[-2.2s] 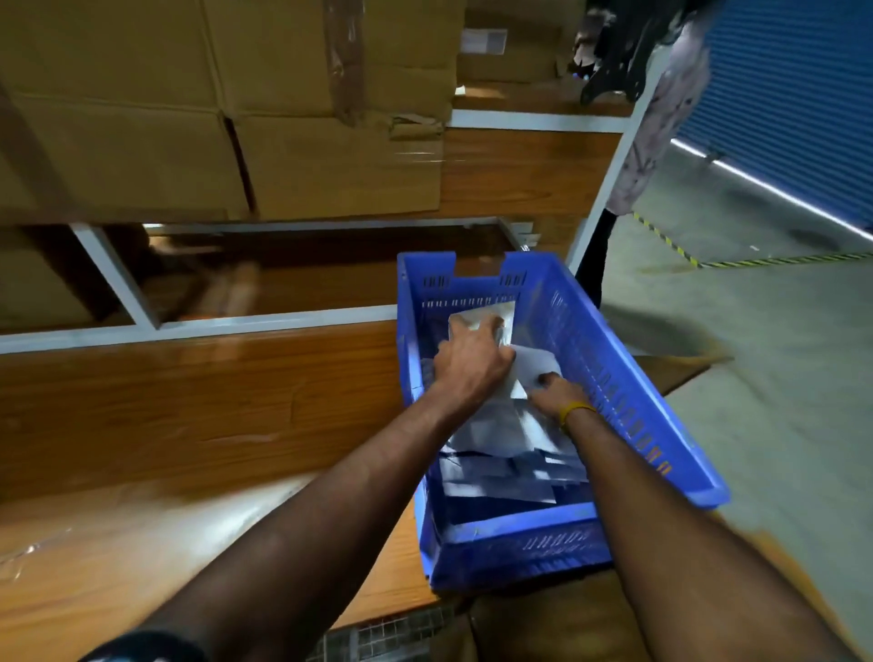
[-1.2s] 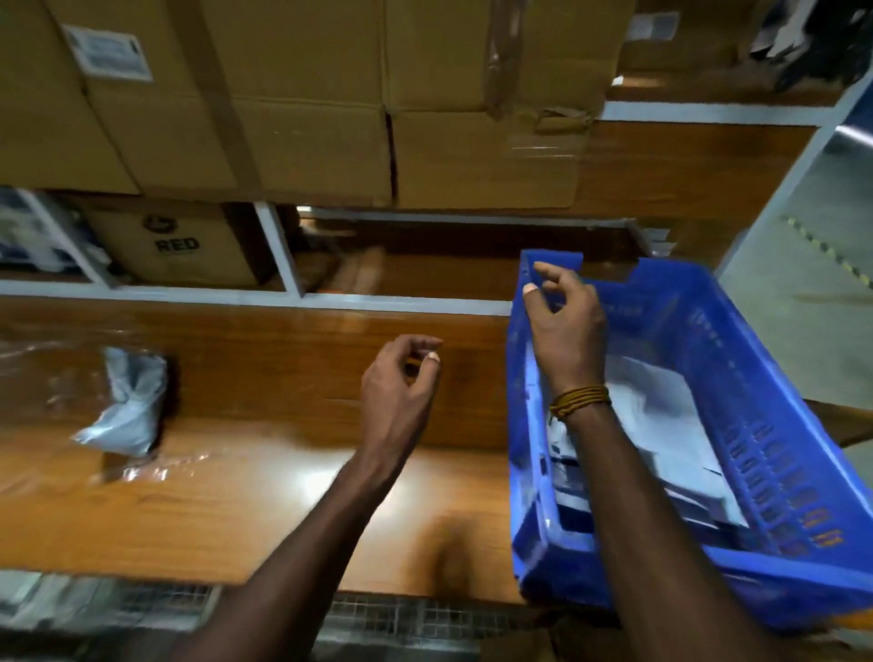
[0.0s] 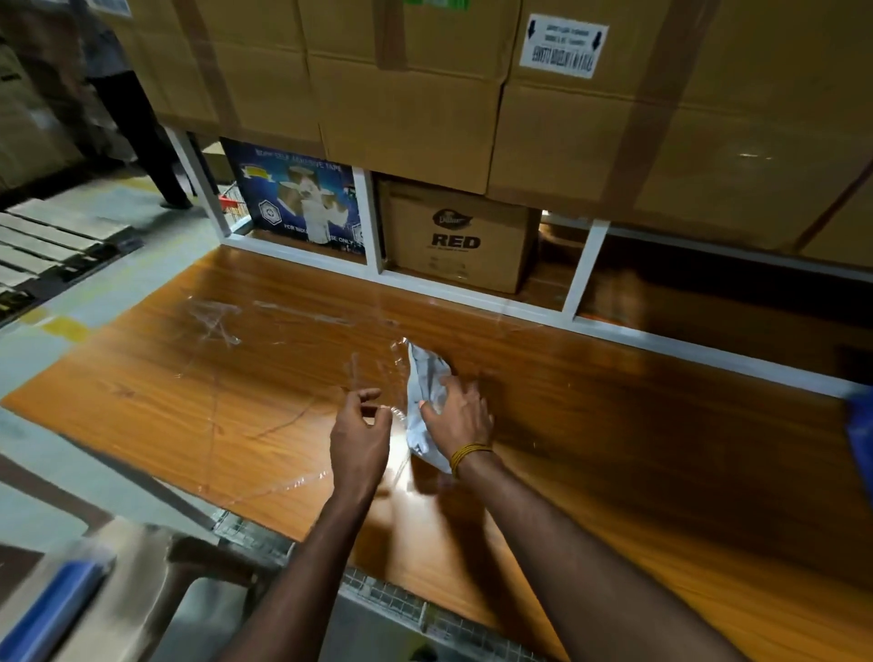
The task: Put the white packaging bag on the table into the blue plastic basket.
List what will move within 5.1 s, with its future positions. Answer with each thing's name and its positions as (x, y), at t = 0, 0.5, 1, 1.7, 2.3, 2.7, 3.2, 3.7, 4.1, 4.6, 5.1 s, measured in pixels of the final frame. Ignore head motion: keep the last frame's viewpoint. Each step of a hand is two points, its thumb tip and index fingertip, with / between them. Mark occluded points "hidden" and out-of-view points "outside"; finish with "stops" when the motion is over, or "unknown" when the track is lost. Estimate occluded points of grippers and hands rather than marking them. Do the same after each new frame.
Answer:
crumpled white packaging bag: (428, 404) (443, 400) (666, 392) outside outside outside outside stops
blue plastic basket: (862, 437) (862, 437) (862, 437) (862, 437) (862, 437) (862, 437) outside outside outside outside outside
left hand: (383, 405)/(379, 391) (413, 411)/(405, 392) (594, 413)/(587, 388) outside outside outside outside outside outside outside outside
right hand: (424, 399)/(445, 377) (446, 415)/(454, 391) (669, 417)/(689, 391) outside outside outside outside outside outside unknown

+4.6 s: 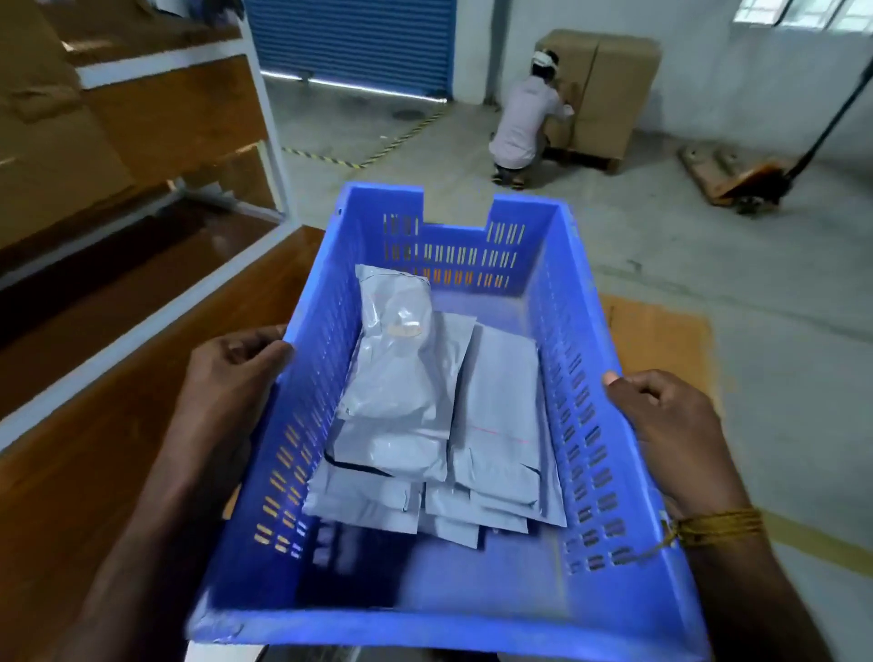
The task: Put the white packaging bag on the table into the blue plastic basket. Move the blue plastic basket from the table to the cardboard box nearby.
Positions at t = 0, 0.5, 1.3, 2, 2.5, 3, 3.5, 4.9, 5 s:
blue plastic basket: (447, 423) (581, 419) (589, 381) (590, 398) (590, 398) (590, 398) hidden hidden hidden
left hand: (297, 346)/(313, 340) (482, 330)/(479, 327) (498, 318)/(506, 309) (443, 364)/(449, 341) (215, 539)/(221, 516) outside outside unknown
right hand: (605, 374)/(613, 405) (748, 408)/(749, 436) (705, 368)/(715, 385) (627, 368)/(631, 353) (324, 490)/(324, 470) outside/(125, 640) outside unknown

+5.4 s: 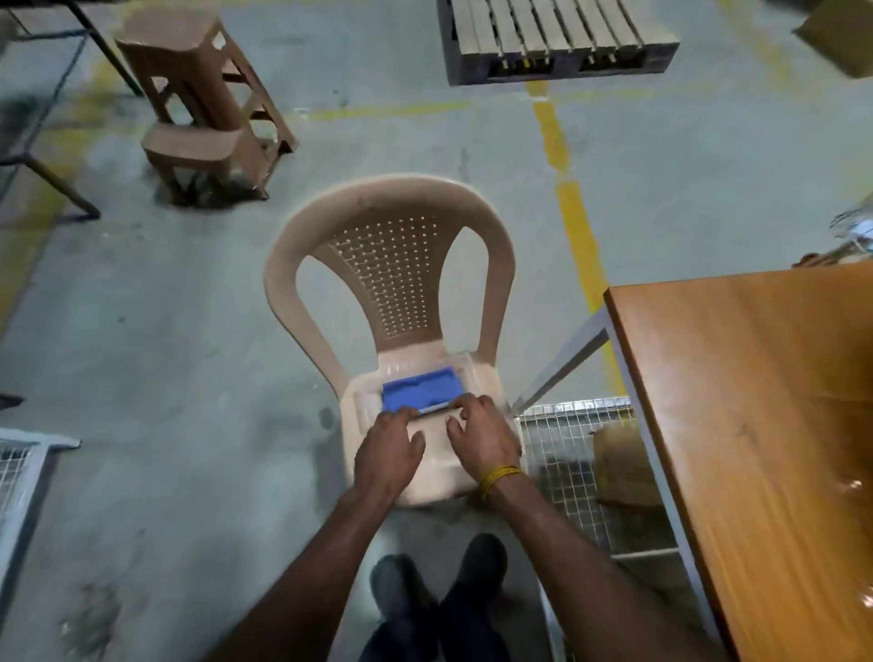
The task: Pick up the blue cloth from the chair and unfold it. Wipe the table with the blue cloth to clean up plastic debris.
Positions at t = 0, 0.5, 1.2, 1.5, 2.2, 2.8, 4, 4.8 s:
blue cloth: (421, 390) (424, 388) (424, 390) (410, 384) (422, 389) (526, 637) hidden hidden
left hand: (418, 433)/(415, 409) (412, 394)/(413, 379) (413, 393)/(410, 392) (402, 383)/(402, 374) (393, 376)/(412, 359) outside unknown
right hand: (454, 416)/(455, 401) (444, 383)/(446, 375) (438, 388)/(439, 384) (432, 387)/(433, 381) (451, 357)/(447, 313) outside unknown

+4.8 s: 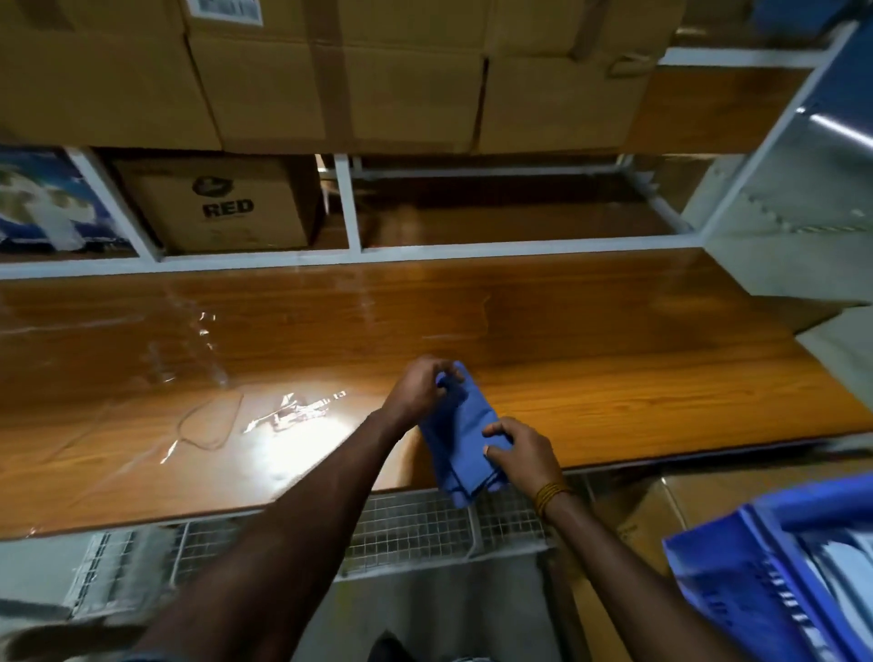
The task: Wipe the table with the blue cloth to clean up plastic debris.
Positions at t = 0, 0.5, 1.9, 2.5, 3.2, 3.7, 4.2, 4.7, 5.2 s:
blue cloth: (461, 434) (458, 434) (551, 391) (583, 403) (611, 391) (642, 385) (656, 387) (683, 372) (713, 370)
left hand: (432, 391)/(454, 384) (433, 397)/(451, 374) (458, 412)/(458, 395) (500, 396)/(499, 387) (527, 392)/(526, 385) (553, 385)/(556, 379) (591, 378)/(595, 368) (611, 369)/(612, 360) (630, 362)/(638, 348)
right hand: (489, 451)/(484, 435) (448, 444)/(458, 406) (528, 391)/(549, 364) (565, 404)/(579, 378) (590, 383)/(618, 369) (620, 375)/(652, 364) (635, 381)/(664, 369) (666, 369)/(684, 352) (702, 370)/(715, 352)

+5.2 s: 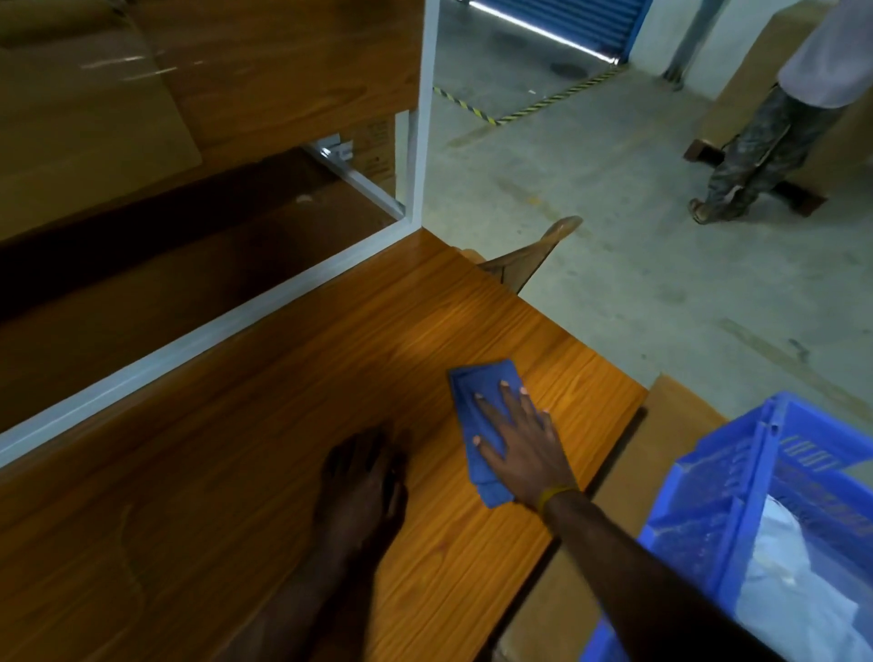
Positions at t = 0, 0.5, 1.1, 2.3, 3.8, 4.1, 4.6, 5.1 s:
blue cloth: (491, 429) (500, 398) (470, 350) (423, 295) (335, 355) (257, 379) (238, 416) (282, 430)
left hand: (396, 487)/(399, 451) (398, 482)/(399, 448) (404, 481)/(405, 431) (370, 390)/(364, 370) (307, 481)/(304, 459) (291, 512)/(292, 487) (264, 574)/(264, 542) (248, 617)/(247, 577)
right hand: (480, 439)/(484, 396) (494, 411)/(488, 373) (463, 360)/(457, 323) (407, 302)/(415, 276) (332, 369)/(322, 337) (240, 402)/(235, 361) (225, 444)/(216, 399) (264, 458)/(259, 411)

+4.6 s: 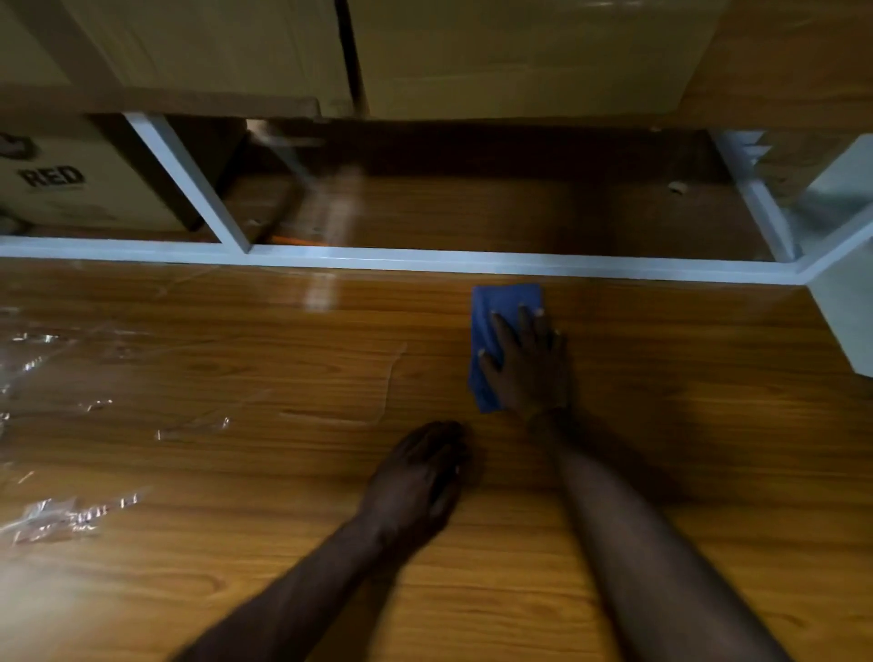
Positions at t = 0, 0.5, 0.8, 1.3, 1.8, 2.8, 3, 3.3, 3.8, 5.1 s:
blue cloth: (505, 344) (529, 381) (531, 444) (504, 515) (380, 578) (234, 589) (309, 566) (297, 504) (408, 393) (256, 334)
left hand: (455, 476)/(466, 453) (428, 494)/(442, 466) (419, 497)/(433, 469) (386, 535)/(398, 515) (274, 604)/(291, 583) (144, 634)/(165, 599) (156, 635)/(178, 613) (170, 609)/(188, 588) (197, 549)/(208, 531) (144, 504)/(151, 486)
right hand: (483, 357)/(499, 319) (503, 392)/(522, 353) (523, 462)/(519, 410) (498, 537)/(488, 477) (370, 601)/(367, 534) (201, 608)/(218, 538) (281, 583)/(310, 513) (266, 521)/(291, 463) (373, 407)/(410, 373) (239, 354)/(244, 314)

